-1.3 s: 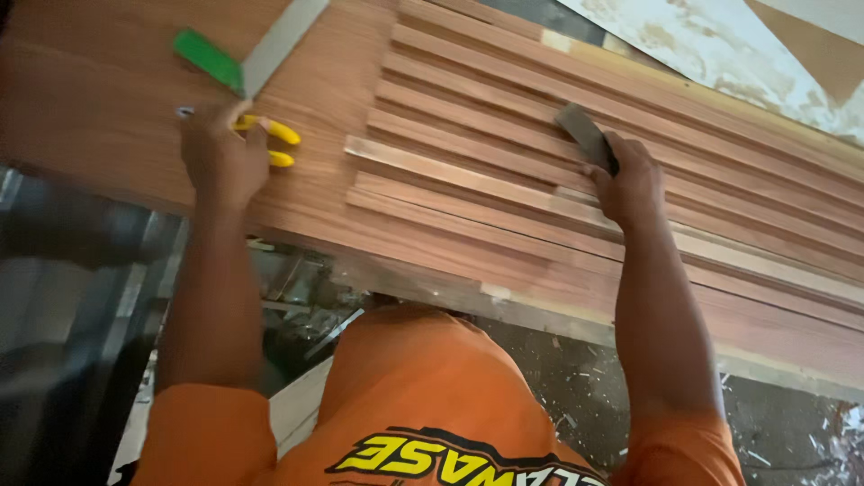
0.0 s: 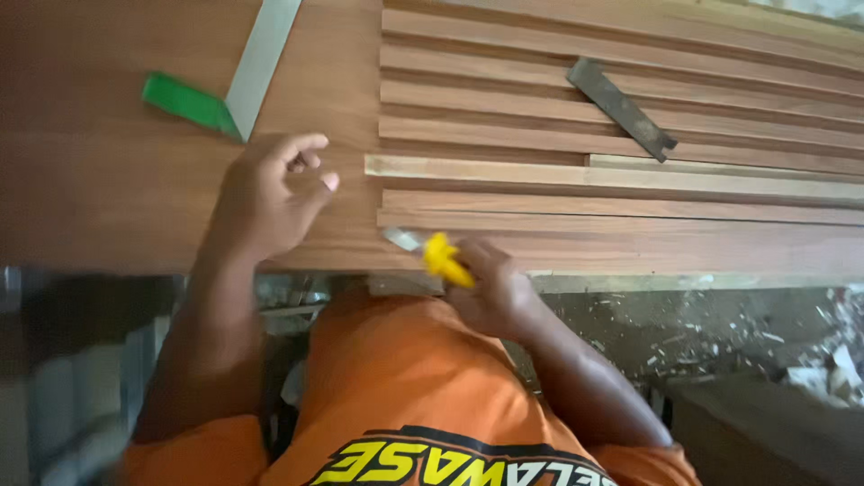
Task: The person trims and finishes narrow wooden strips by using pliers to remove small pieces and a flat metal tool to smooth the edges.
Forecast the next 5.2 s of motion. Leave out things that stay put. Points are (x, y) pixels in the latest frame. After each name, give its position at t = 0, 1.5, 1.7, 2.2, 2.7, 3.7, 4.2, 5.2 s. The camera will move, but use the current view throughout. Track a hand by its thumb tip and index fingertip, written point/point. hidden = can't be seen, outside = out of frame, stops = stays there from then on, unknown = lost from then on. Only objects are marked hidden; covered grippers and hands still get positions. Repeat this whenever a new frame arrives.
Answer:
yellow-handled pliers: (437, 255) (428, 206) (426, 206) (413, 202) (407, 256) (417, 210) (415, 205) (514, 339)
left hand: (328, 186)/(322, 145) (380, 162)/(382, 149) (380, 161)/(381, 149) (387, 165)/(387, 144) (364, 207)/(381, 197) (382, 174)/(386, 148) (379, 167)/(383, 146) (451, 277)/(448, 260)
right hand: (444, 279)/(450, 271) (426, 240)/(433, 243) (422, 236)/(429, 240) (404, 219)/(413, 229) (415, 289)/(399, 276) (424, 250)/(428, 235) (413, 219)/(421, 233) (504, 371)/(500, 356)

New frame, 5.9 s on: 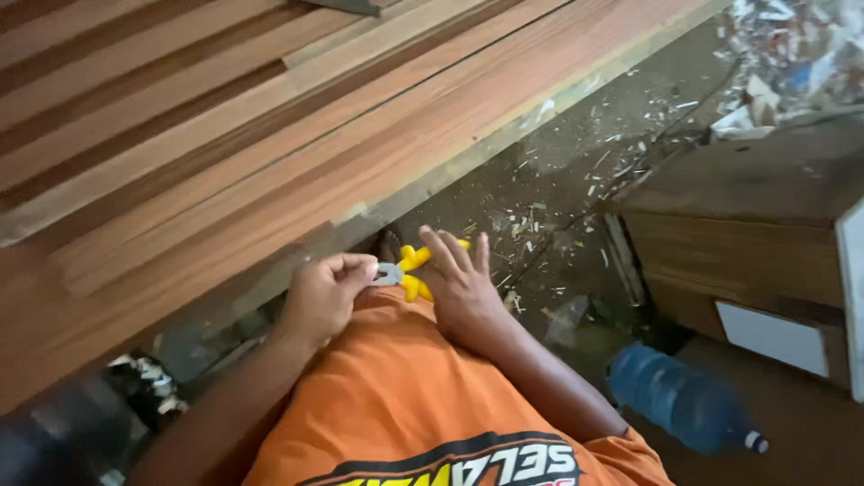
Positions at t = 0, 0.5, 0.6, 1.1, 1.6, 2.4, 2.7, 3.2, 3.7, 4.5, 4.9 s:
yellow-handled pliers: (410, 271) (504, 189) (483, 176) (454, 173) (461, 166) (529, 218) (544, 185) (434, 80) (419, 72) (413, 66) (507, 182)
left hand: (366, 267)/(372, 254) (443, 219)/(402, 161) (468, 267)/(461, 246) (400, 158)/(381, 134) (373, 125)/(367, 100) (542, 223)/(540, 181) (509, 202)/(498, 162) (324, 88)/(306, 52) (320, 68)/(300, 53) (315, 70)/(296, 49) (376, 78)/(346, 56)
right hand: (446, 298)/(417, 271) (537, 229)/(512, 191) (514, 214)/(494, 178) (467, 205)/(475, 191) (470, 191)/(463, 194) (554, 256)/(529, 224) (565, 214)/(544, 198) (458, 125)/(450, 95) (435, 102)/(435, 82) (432, 112)/(434, 95) (503, 215)/(499, 210)

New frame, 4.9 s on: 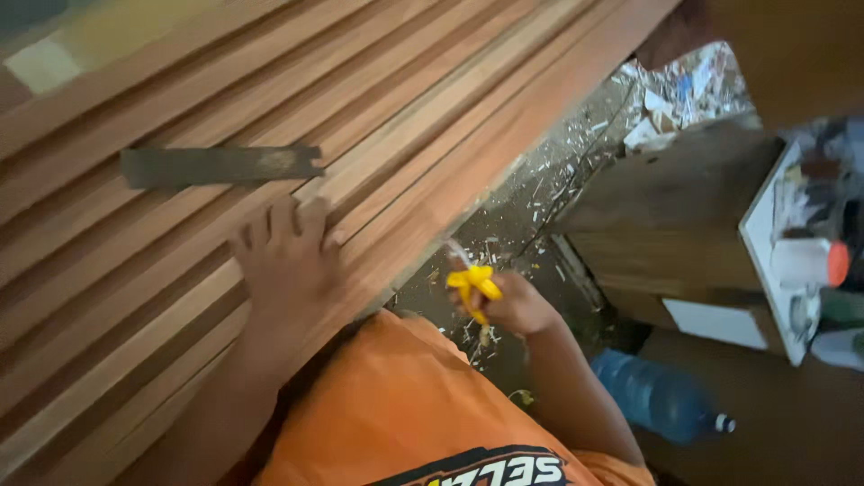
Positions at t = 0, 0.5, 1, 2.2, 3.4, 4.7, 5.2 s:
yellow-handled pliers: (473, 281) (513, 303) (548, 295) (552, 202) (513, 166) (537, 176) (518, 157)
long pale wooden strip: (354, 177) (354, 177) (354, 177) (475, 155) (467, 141) (489, 132) (491, 125)
left hand: (345, 229)/(314, 212) (327, 214)/(321, 211) (535, 302)/(543, 265) (463, 181)/(456, 179) (464, 159)/(448, 151) (480, 143)/(481, 139) (487, 144)/(480, 119)
right hand: (475, 311)/(470, 307) (517, 333)/(528, 299) (570, 320)/(542, 289) (563, 234)/(553, 210) (536, 188)/(529, 190) (557, 203)/(536, 187) (539, 186)/(526, 160)

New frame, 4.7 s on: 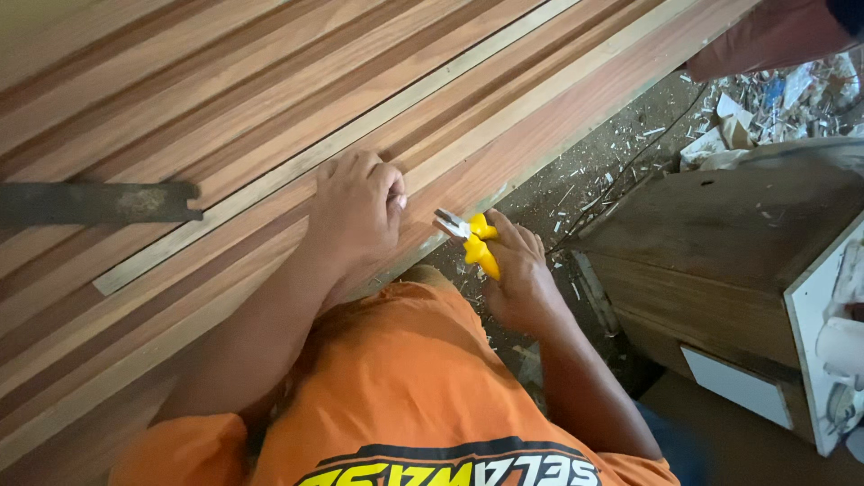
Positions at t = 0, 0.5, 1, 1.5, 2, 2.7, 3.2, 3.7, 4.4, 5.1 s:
yellow-handled pliers: (474, 239) (451, 214) (437, 224) (435, 230) (542, 262) (641, 89) (655, 73) (665, 50) (727, 121) (799, 70)
long pale wooden strip: (419, 178) (419, 173) outside stops
left hand: (396, 197)/(395, 193) (393, 205)/(391, 171) (378, 216)/(370, 198) (376, 213)/(368, 196) (386, 218)/(391, 203) (574, 98)/(567, 66) (598, 73)/(593, 52) (604, 54)/(593, 42) (670, 79)/(631, 47) (829, 40)/(828, 12)
right hand: (491, 277)/(472, 252) (473, 253)/(461, 219) (458, 265)/(454, 238) (451, 266)/(451, 256) (547, 297)/(541, 275) (643, 142)/(646, 108) (669, 99)/(671, 86) (687, 63)/(678, 72) (741, 157)/(722, 123) (812, 100)/(798, 83)

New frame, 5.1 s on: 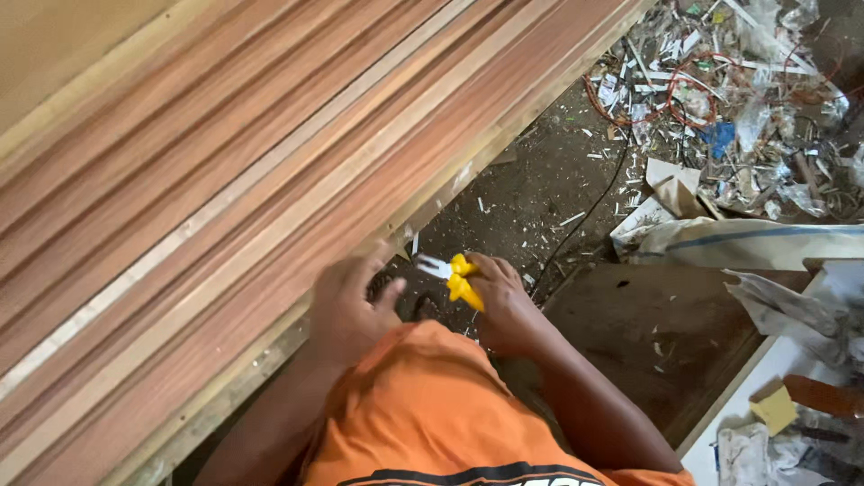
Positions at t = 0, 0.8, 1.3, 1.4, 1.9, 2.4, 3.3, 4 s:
yellow-handled pliers: (458, 277) (403, 171) (411, 152) (412, 142) (499, 187) (407, 163) (432, 194) (570, 174)
left hand: (406, 281)/(392, 250) (342, 185)/(332, 154) (334, 180)/(328, 155) (334, 169)/(329, 148) (341, 172)/(334, 149) (339, 178)/(331, 153) (338, 181)/(331, 159) (559, 165)/(571, 145)
right hand: (481, 312)/(463, 291) (416, 188)/(422, 187) (436, 173)/(435, 171) (441, 162)/(436, 155) (509, 213)/(501, 189) (425, 186)/(418, 168) (425, 238)/(423, 236) (593, 209)/(573, 181)

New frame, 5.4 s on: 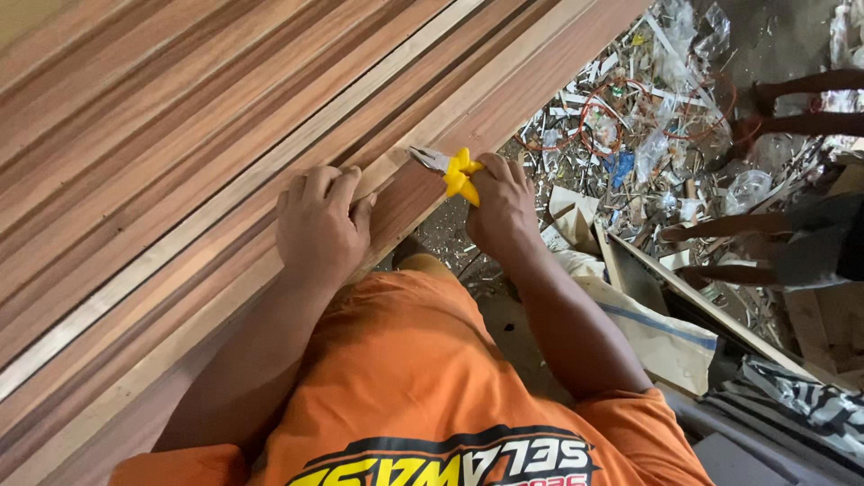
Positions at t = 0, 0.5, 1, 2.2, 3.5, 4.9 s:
yellow-handled pliers: (458, 173) (452, 173) (451, 185) (440, 184) (494, 200) (522, 244)
left hand: (369, 197)/(353, 170) (370, 195)/(355, 164) (369, 186)/(357, 161) (361, 166)/(347, 153) (371, 182)/(356, 159) (400, 202)/(389, 137)
right hand: (476, 200)/(468, 185) (473, 202)/(471, 189) (465, 218)/(462, 217) (446, 225)/(439, 217) (501, 238)/(500, 202) (532, 277)/(520, 256)

